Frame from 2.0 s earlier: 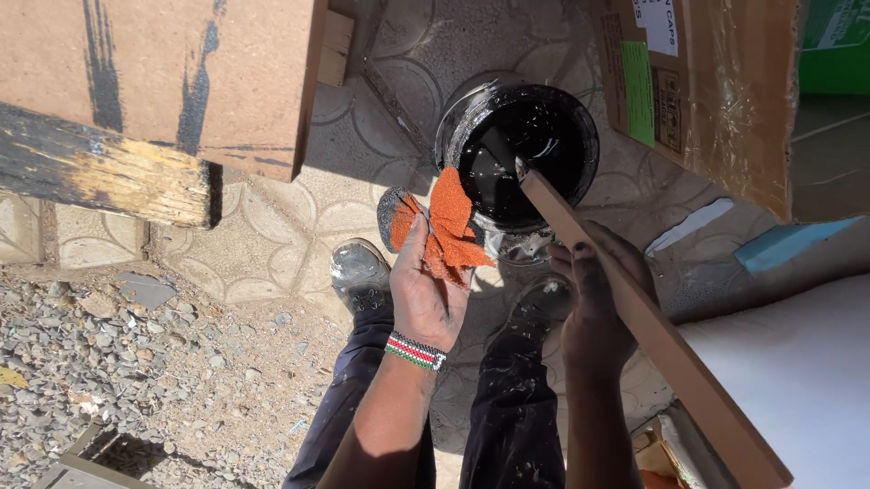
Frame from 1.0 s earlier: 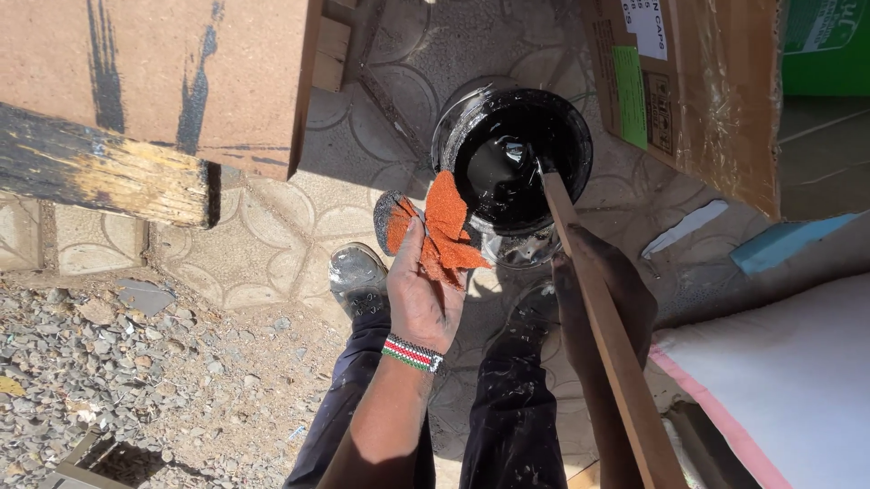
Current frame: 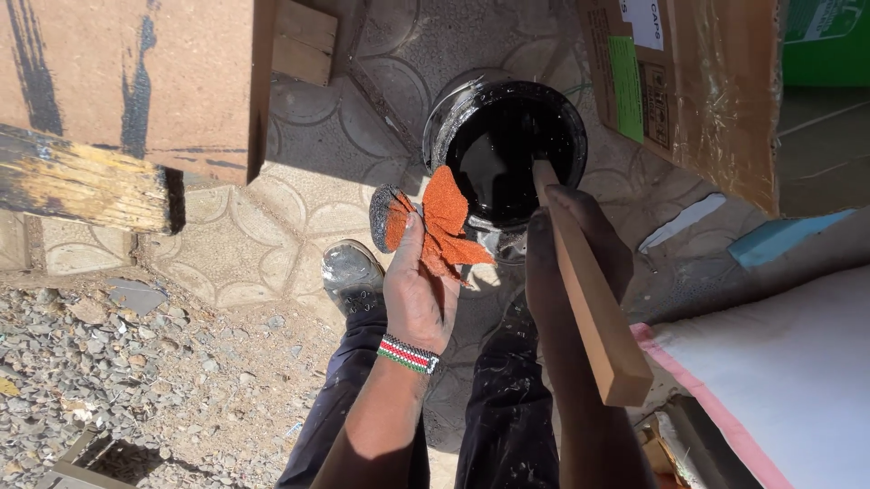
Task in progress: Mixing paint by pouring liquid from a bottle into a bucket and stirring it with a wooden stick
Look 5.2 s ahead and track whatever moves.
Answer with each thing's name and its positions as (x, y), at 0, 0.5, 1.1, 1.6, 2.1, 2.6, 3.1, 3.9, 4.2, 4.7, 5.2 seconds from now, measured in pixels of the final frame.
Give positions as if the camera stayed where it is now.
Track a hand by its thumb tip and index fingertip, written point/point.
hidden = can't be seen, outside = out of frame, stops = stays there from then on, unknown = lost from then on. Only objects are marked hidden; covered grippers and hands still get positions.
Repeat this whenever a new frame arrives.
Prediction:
long wooden stirring stick: (576, 258) (547, 238) (580, 262) (595, 296) (602, 293) (508, 293) (549, 296) (574, 301) (556, 270) (622, 355) (576, 266)
orange paint-stained rag: (431, 225) (428, 223) (425, 222) (425, 224) (421, 225) (399, 239) (437, 265) (442, 270) (443, 275) (471, 286) (469, 293)
left hand: (412, 207)/(432, 199) (409, 205)/(430, 195) (408, 201)/(430, 193) (406, 207)/(427, 199) (402, 207)/(424, 201) (385, 228)/(399, 217) (419, 257)/(446, 242) (424, 261)/(445, 237) (429, 260)/(442, 245) (460, 279)/(480, 265) (461, 284)/(472, 273)
right hand: (509, 199)/(519, 178) (490, 190)/(494, 165) (517, 216)/(526, 183) (545, 254)/(551, 230) (540, 254)/(550, 228) (527, 290)/(505, 254) (557, 333)/(561, 278) (602, 354)/(601, 300) (574, 329)/(567, 288) (630, 481)/(662, 397) (602, 317)/(600, 274)

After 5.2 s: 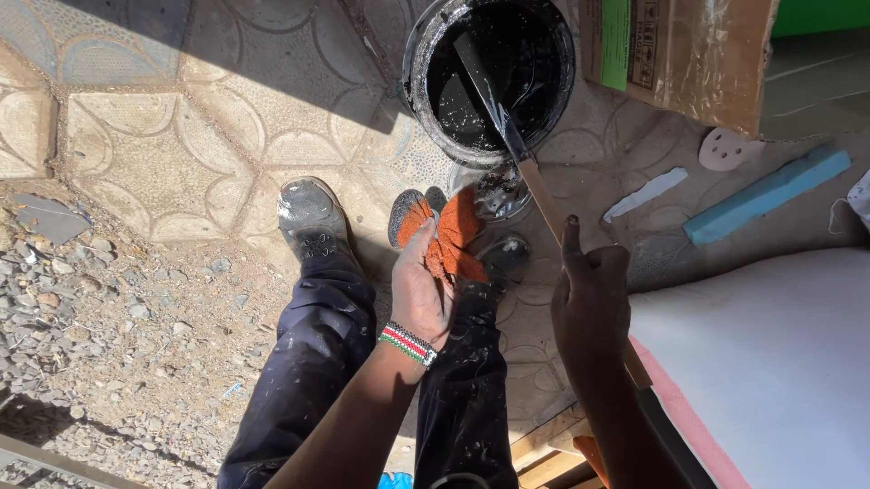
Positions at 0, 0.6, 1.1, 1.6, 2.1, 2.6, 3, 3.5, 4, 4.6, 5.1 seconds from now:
long wooden stirring stick: (551, 217) (559, 269) (573, 294) (541, 209) (625, 303) (552, 191) (606, 297) (551, 207) (557, 263) (596, 310) (541, 228)
orange paint-stained rag: (442, 231) (442, 239) (448, 239) (449, 234) (450, 233) (461, 228) (459, 228) (457, 229) (452, 223) (419, 199) (443, 166)
left hand: (435, 219)/(447, 211) (439, 230)/(449, 224) (439, 227)/(466, 223) (439, 222)/(471, 218) (450, 219)/(458, 220) (473, 209)/(461, 227) (470, 207)/(448, 219) (470, 215)/(448, 229) (461, 218)/(456, 220) (439, 195)/(436, 194) (450, 185)/(453, 184)
right hand: (571, 271)/(574, 224) (569, 317)/(571, 284) (589, 338)/(581, 370) (544, 250)/(557, 210) (640, 351)/(637, 324) (561, 244)/(570, 210) (618, 348)/(630, 312) (566, 260)/(581, 221) (575, 305)/(567, 290) (612, 345)/(590, 341) (561, 269)/(548, 270)

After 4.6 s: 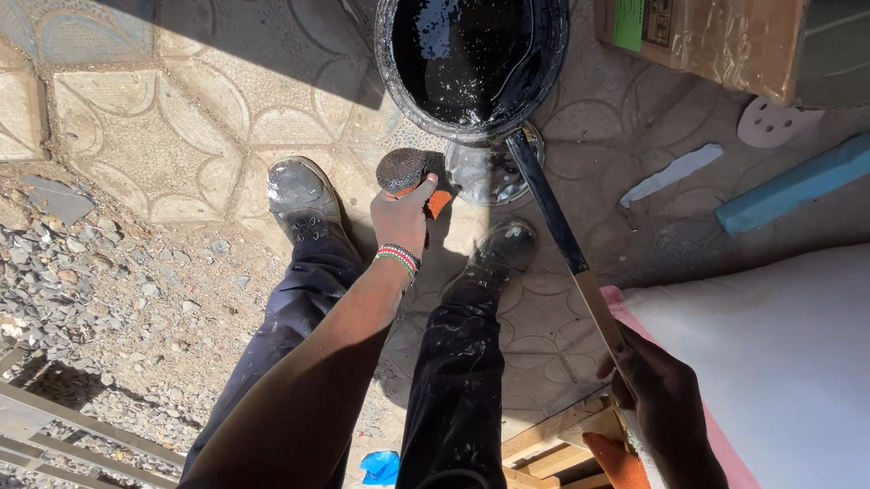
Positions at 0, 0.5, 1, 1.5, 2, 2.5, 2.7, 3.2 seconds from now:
long wooden stirring stick: (598, 310) (541, 214) (589, 257) (632, 276) (564, 101) (520, 1) (517, 11) (517, 11)
orange paint-stained rag: (412, 181) (445, 144) (455, 145) (418, 214) (379, 97) (395, 103) (419, 70) (454, 38)
round metal paint lid: (489, 167) (489, 167) (502, 167) (479, 223) (450, 41) (452, 12) (454, 14) (454, 36)
left hand: (434, 176)/(431, 175) (452, 165)/(456, 164) (448, 171)/(457, 164) (426, 234)/(428, 230) (391, 128)/(388, 130) (417, 124)/(410, 127) (426, 114)/(409, 117) (455, 95)/(417, 28)
right hand: (619, 348)/(596, 341) (565, 261)/(551, 261) (604, 301)/(606, 275) (653, 340)/(668, 304) (565, 213)/(596, 185) (544, 144)/(581, 96) (647, 150)/(705, 93) (627, 188)/(656, 143)

